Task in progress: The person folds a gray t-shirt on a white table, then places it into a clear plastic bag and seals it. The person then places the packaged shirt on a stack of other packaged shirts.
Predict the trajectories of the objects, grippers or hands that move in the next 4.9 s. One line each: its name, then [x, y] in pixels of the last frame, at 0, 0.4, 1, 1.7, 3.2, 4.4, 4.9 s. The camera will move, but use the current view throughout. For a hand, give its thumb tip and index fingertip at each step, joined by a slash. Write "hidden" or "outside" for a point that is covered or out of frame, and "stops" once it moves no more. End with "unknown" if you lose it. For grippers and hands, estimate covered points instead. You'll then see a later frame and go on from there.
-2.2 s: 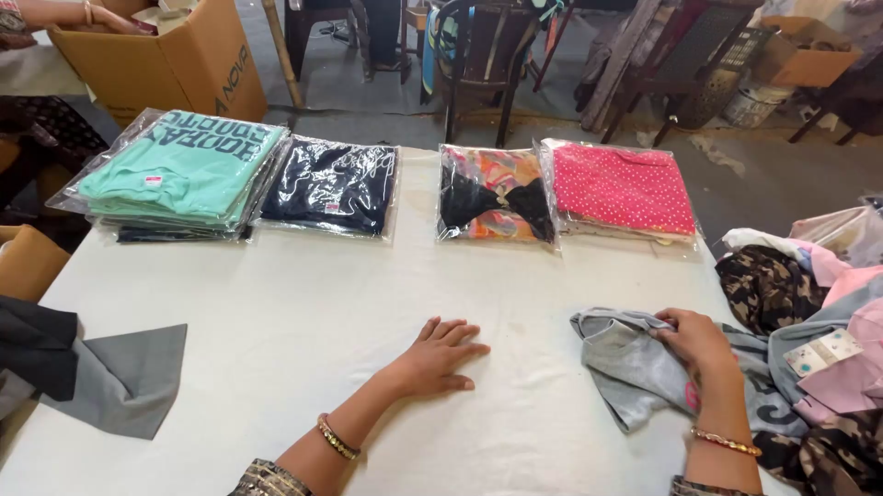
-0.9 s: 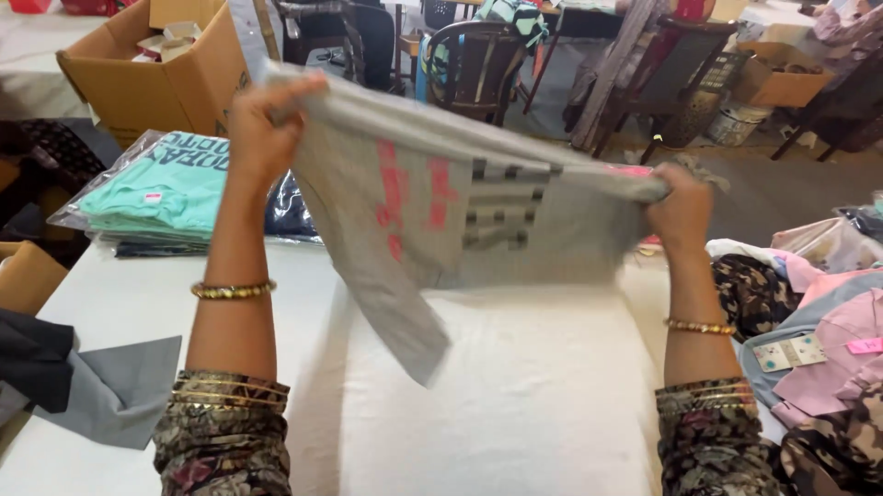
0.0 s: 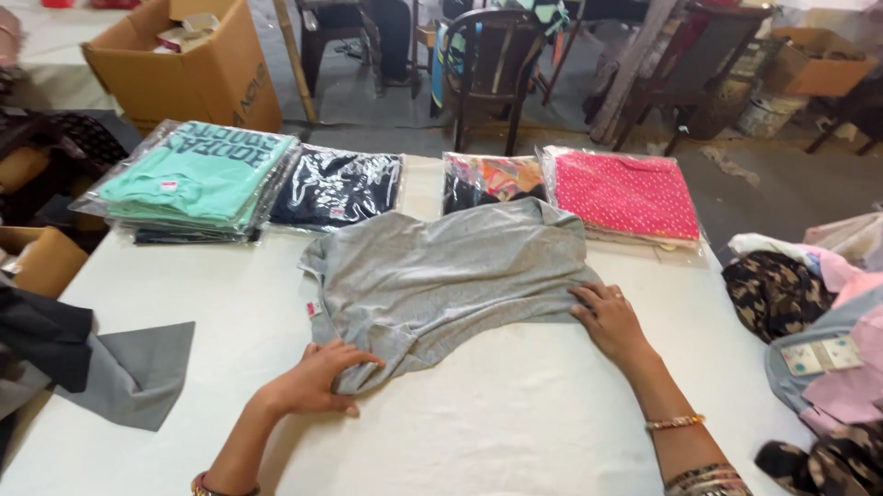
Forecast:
gray printed t-shirt: [448, 282] [449, 277] [463, 330] [461, 333] [463, 374] [469, 362] [468, 388]
left hand: [357, 419]/[380, 364] [334, 371]/[330, 358] [330, 336]/[322, 303] [314, 397]/[306, 330] [260, 471]/[257, 454] [331, 245]/[330, 211] [285, 331]/[303, 290]
right hand: [573, 312]/[570, 291] [606, 308]/[602, 299] [631, 335]/[622, 314] [651, 360]/[640, 338] [690, 453]/[678, 436] [598, 275]/[597, 268] [630, 315]/[623, 306]

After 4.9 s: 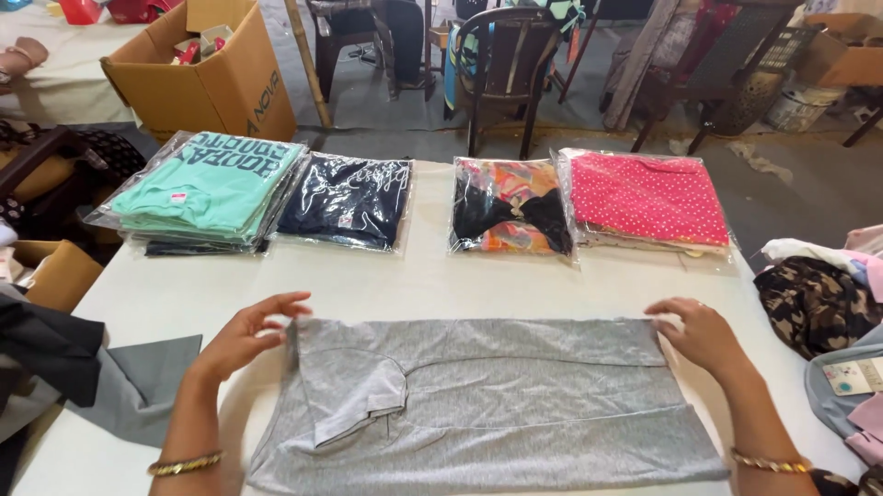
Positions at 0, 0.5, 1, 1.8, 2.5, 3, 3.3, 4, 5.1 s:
gray printed t-shirt: [480, 402] [483, 405] [481, 350] [480, 356] stops
left hand: [294, 341]/[312, 299] [308, 331]/[307, 325] [313, 263]/[312, 259] [332, 318]/[322, 286] [340, 364]/[334, 355] [339, 401]/[318, 379] [320, 412]/[319, 384] [345, 370]/[359, 353] [312, 400]/[306, 353]
right hand: [653, 328]/[647, 318] [640, 332]/[644, 325] [653, 295]/[658, 286] [616, 342]/[620, 309] [476, 377]/[466, 360] [386, 367]/[382, 316] [397, 379]/[375, 355] [394, 354]/[380, 342] [681, 414]/[696, 396]

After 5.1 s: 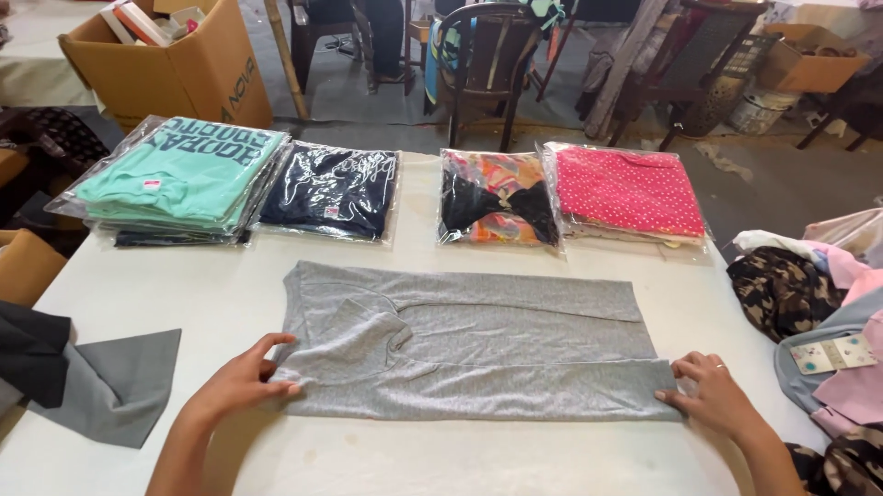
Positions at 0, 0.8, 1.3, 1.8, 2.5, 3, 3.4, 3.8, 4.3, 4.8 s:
left hand: [300, 388]/[292, 343] [281, 399]/[285, 348] [282, 398]/[281, 352] [281, 438]/[295, 402] [368, 338]/[368, 311] [351, 313]/[342, 304] [346, 324]/[347, 303] [343, 324]/[335, 321] [334, 320]/[331, 306] [247, 290]/[163, 270]
right hand: [658, 392]/[672, 375] [637, 391]/[646, 340] [655, 384]/[661, 361] [678, 412]/[675, 383] [566, 365]/[560, 325] [625, 402]/[621, 379] [650, 388]/[642, 381] [660, 389]/[653, 382] [647, 382]/[652, 375] [606, 345]/[611, 303]

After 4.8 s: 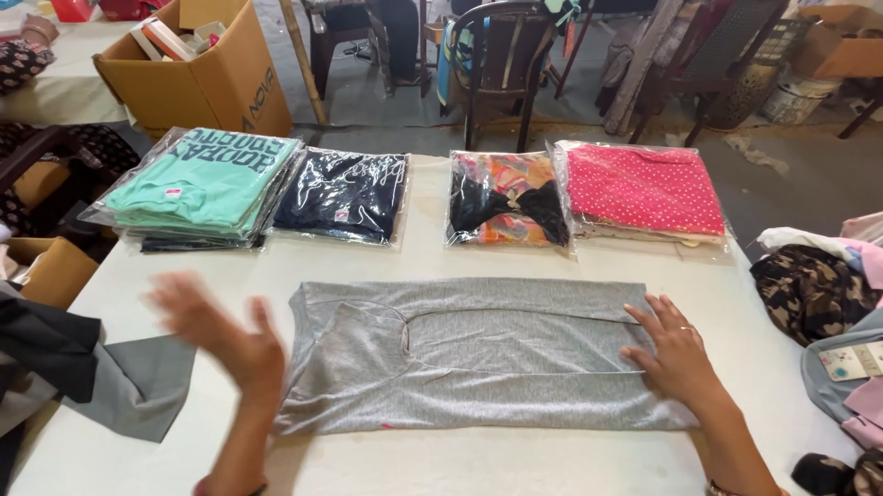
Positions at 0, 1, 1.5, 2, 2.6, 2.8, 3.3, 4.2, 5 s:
gray printed t-shirt: [479, 355] [484, 358] [471, 359] [464, 364] [440, 361] [427, 362] [419, 353] [406, 353] [371, 358]
left hand: [258, 297]/[180, 279] [396, 335]/[375, 299] [575, 454]/[594, 419] [687, 432]/[686, 422] [581, 414]/[608, 409] [511, 396]/[509, 392] [446, 379]/[407, 333] [451, 399]/[438, 379] [279, 421]/[275, 405]
right hand: [620, 351]/[625, 308] [609, 334]/[616, 298] [633, 305]/[644, 282] [630, 296]/[638, 290] [564, 272]/[555, 270] [492, 285]/[484, 276] [451, 273]/[445, 261] [461, 259]/[457, 256] [302, 287]/[300, 279]

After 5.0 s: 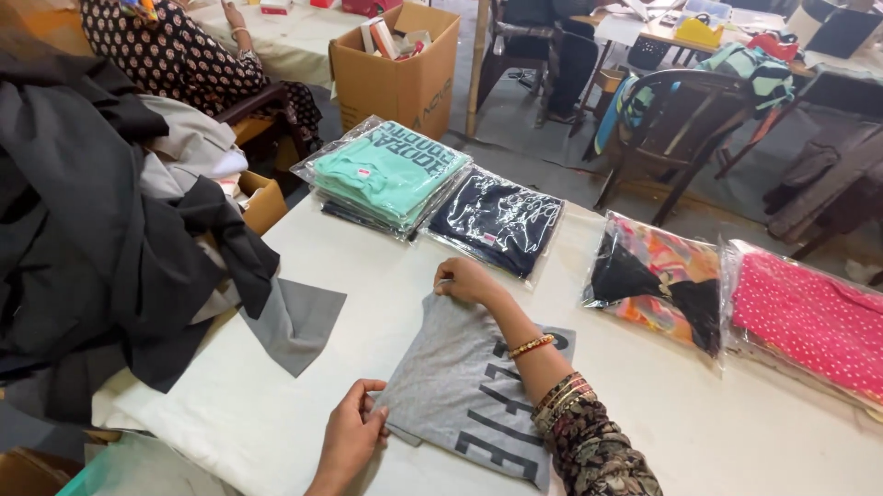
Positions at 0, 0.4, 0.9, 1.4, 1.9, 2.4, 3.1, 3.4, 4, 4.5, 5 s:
gray printed t-shirt: [476, 383] [474, 376] [579, 337] [565, 423] [565, 423] [567, 421] [571, 425] stops
left hand: [387, 409]/[387, 392] [400, 398]/[384, 364] [518, 270]/[518, 250] [451, 424]/[466, 393] [480, 330]/[488, 325] [509, 328]/[508, 309] [470, 428]/[489, 410] [476, 425]/[481, 414] [491, 429]/[512, 403] [495, 417]/[508, 390] [496, 420]/[506, 404]
right hand: [438, 291]/[438, 283] [455, 280]/[450, 273] [719, 301]/[718, 274] outside [661, 410]/[662, 397] [645, 378]/[656, 357] outside/[644, 445] outside/[663, 435] outside/[657, 436] outside/[656, 437] outside/[632, 446]

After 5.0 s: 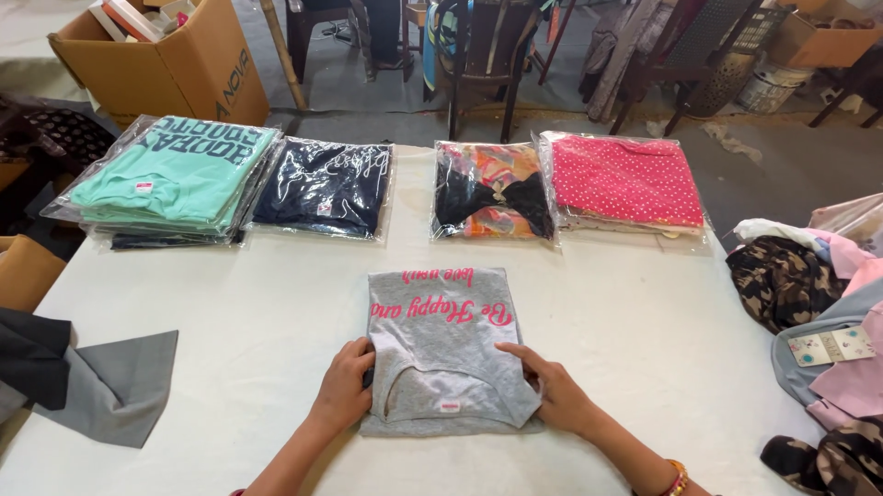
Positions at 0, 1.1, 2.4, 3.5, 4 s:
left hand: [381, 379]/[385, 360] [384, 408]/[385, 356] [380, 419]/[389, 378] [438, 359]/[435, 314] [387, 449]/[400, 411]
right hand: [516, 398]/[498, 345] [538, 403]/[501, 352] [550, 409]/[531, 402] [485, 336]/[487, 296] [522, 453]/[507, 401]

